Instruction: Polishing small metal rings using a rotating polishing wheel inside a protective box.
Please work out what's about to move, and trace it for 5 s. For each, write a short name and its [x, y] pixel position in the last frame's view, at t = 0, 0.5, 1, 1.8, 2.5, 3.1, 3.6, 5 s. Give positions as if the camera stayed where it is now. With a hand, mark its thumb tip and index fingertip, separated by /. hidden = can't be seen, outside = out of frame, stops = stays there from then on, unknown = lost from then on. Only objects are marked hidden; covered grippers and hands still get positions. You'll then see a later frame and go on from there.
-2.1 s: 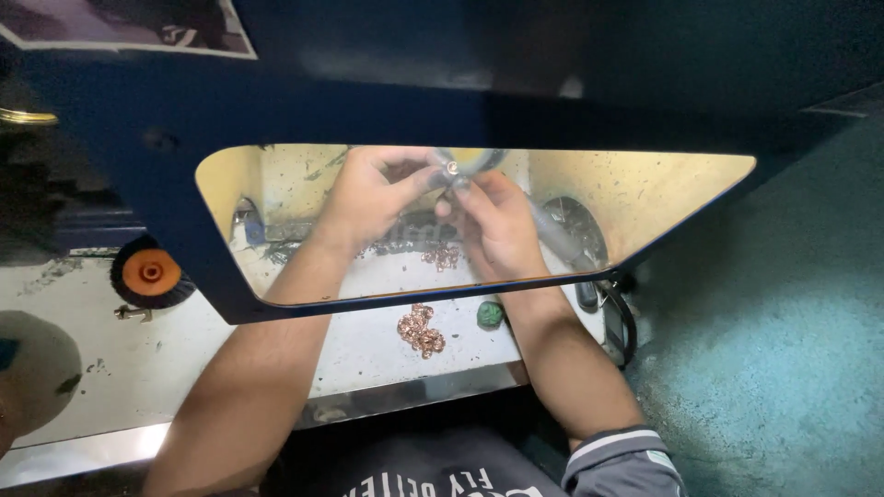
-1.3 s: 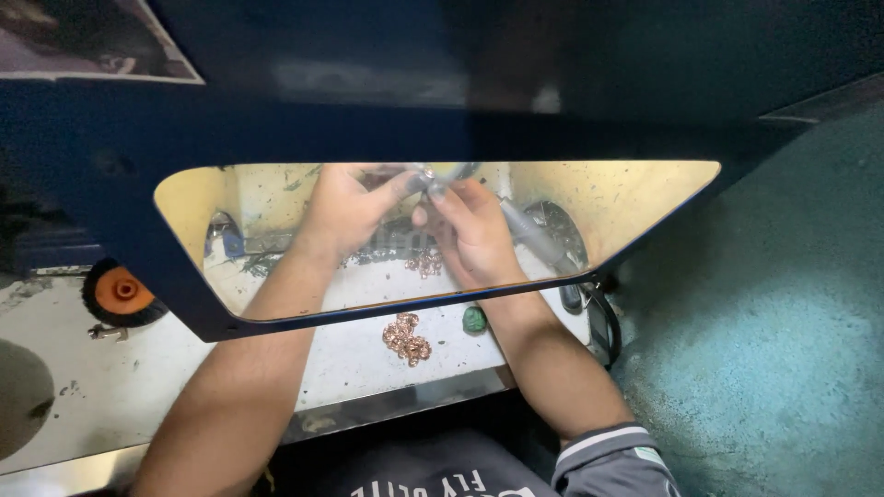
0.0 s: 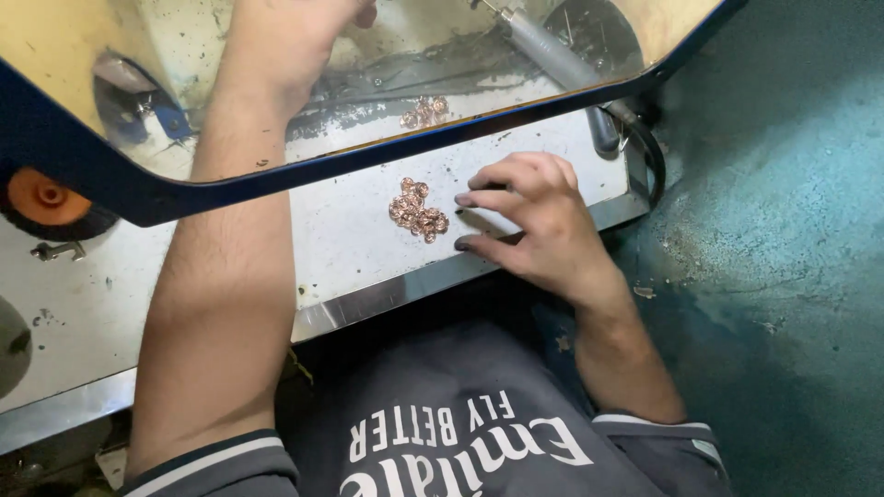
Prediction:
green polishing compound block: [491, 177] [491, 177] [491, 177] [491, 177] [491, 177] [439, 48] outside [467, 176]
small copper ring: hidden hidden [444, 23] outside [402, 0] outside outside outside
left hand: outside/[356, 22] outside [430, 59]/[415, 22] [391, 9]/outside [394, 1]/outside outside outside outside
right hand: [458, 244]/[460, 201] [463, 210]/[460, 199] [453, 21]/[452, 11] outside [419, 7]/outside [447, 81]/[445, 21] outside outside

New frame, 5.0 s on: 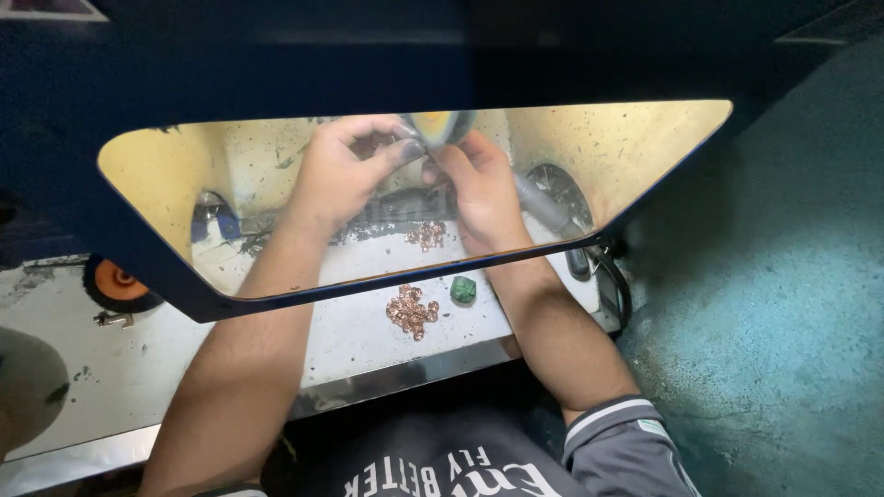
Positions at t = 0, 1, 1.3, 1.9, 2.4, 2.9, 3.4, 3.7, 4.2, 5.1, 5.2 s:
small copper ring: [425, 146] [431, 150] [433, 152] [422, 154] [421, 155] [424, 145] [417, 138] [418, 141] [438, 179] [421, 151] [426, 156]
left hand: [423, 148]/[418, 136] [429, 149]/[423, 141] [432, 153]/[425, 141] [420, 152]/[419, 146] [410, 154]/[424, 142] [411, 148]/[416, 131] [406, 140]/[411, 128] [414, 148]/[413, 131] [418, 183]/[431, 164] [422, 156]/[421, 142] [423, 159]/[423, 142]
right hand: [431, 144]/[426, 140] [434, 143]/[436, 141] [434, 145]/[438, 147] [416, 155]/[435, 165] [416, 169]/[414, 150] [428, 144]/[427, 133] [429, 148]/[427, 145] [427, 149]/[422, 141] [431, 182]/[432, 189] [426, 165]/[421, 155] [426, 168]/[427, 153]

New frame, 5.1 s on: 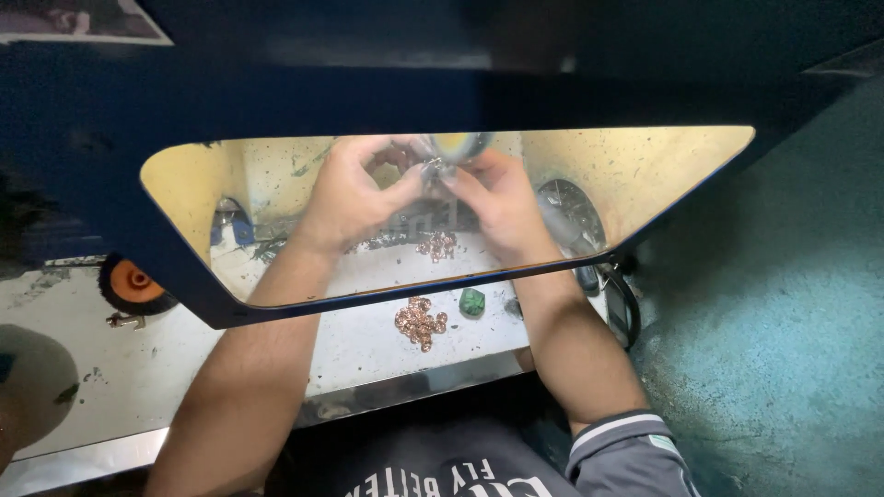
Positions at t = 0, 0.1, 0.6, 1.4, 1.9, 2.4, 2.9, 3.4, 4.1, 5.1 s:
left hand: [438, 169]/[438, 155] [439, 173]/[439, 156] [433, 160]/[432, 149] [440, 166]/[432, 164] [444, 154]/[438, 157] [438, 172]/[429, 167] [445, 163]/[441, 160] [432, 171]/[438, 155] [454, 154]/[450, 143] [454, 164]/[452, 151]
right hand: [441, 178]/[436, 168] [441, 180]/[442, 166] [445, 158]/[438, 154] [447, 172]/[442, 168] [439, 154]/[434, 155] [448, 180]/[455, 169] [449, 165]/[445, 160] [440, 170]/[445, 160] [451, 165]/[449, 161] [450, 164]/[445, 172]

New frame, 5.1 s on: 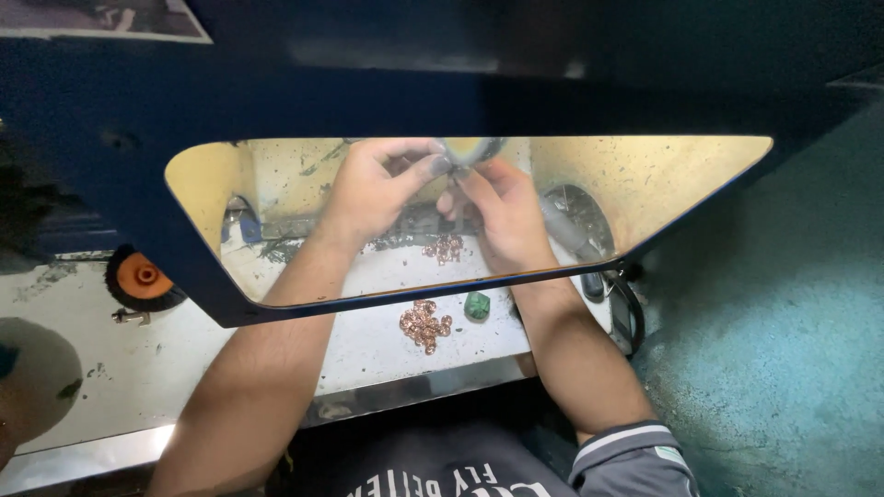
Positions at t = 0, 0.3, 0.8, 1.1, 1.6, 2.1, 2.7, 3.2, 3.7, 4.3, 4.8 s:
small copper ring: [454, 166] [447, 157] [455, 177] [448, 154] [451, 174] [459, 201] hidden hidden hidden hidden hidden
small copper ring: hidden hidden hidden hidden hidden hidden hidden hidden [449, 323] [446, 166] [449, 176]
left hand: [460, 168]/[458, 155] [441, 145]/[443, 137] [456, 172]/[456, 155] [444, 154]/[446, 144] [454, 174]/[456, 162] [444, 170]/[443, 166] [440, 168]/[437, 161] unknown
right hand: [456, 168]/[451, 176] [452, 159]/[451, 162] [450, 182]/[451, 180] [455, 166]/[460, 177] [452, 187]/[452, 183] [471, 206]/[466, 199] [507, 253]/[495, 243] [492, 336]/[472, 305] [461, 325]/[460, 320] [449, 169]/[447, 162] [455, 183]/[457, 171]

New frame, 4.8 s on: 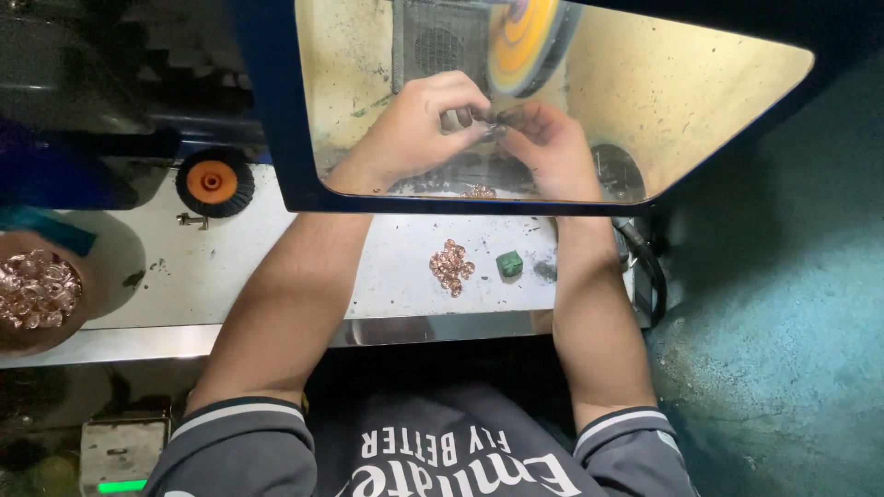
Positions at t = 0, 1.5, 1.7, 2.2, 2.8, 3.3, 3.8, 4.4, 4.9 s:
small copper ring: [495, 124] [503, 105] [513, 109] [508, 106] [502, 113] [495, 116] [493, 120] [498, 105] [498, 105]
left hand: [486, 130]/[489, 124] [499, 107]/[497, 103] [504, 110]/[500, 108] [504, 108]/[501, 103] [495, 112]/[493, 108] [487, 114]/[492, 110] [483, 113]/[494, 110] [494, 93]/[494, 89] [497, 90]/[497, 92]
right hand: [498, 134]/[501, 124] [510, 102]/[507, 108] [513, 110]/[517, 115] [513, 105]/[512, 111] [496, 119]/[508, 117] [488, 123]/[486, 110] [494, 127]/[494, 123] [505, 109]/[502, 112] [506, 111]/[506, 119]

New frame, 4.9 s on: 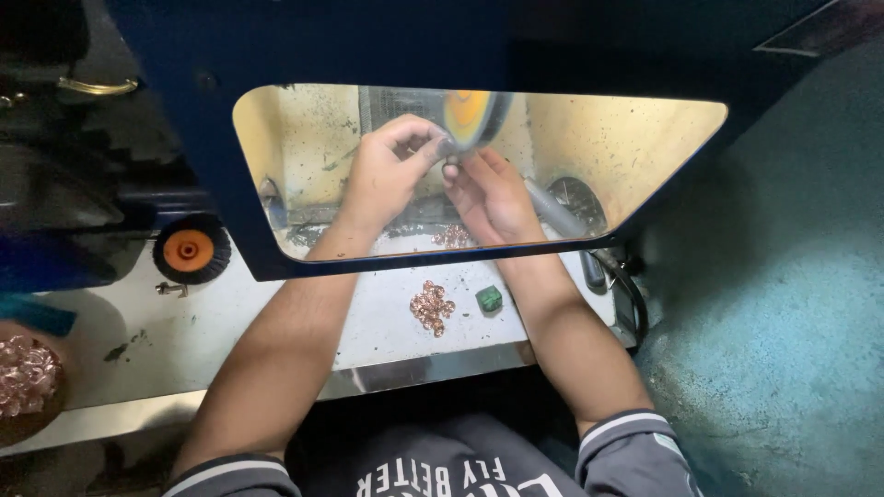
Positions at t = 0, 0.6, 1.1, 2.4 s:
left hand: [450, 139]/[450, 141] [440, 160]/[444, 153] [443, 148]/[445, 139] [451, 155]/[452, 149]
right hand: [464, 156]/[464, 162] [455, 172]/[452, 174] [456, 157]/[453, 157] [461, 153]/[458, 154]

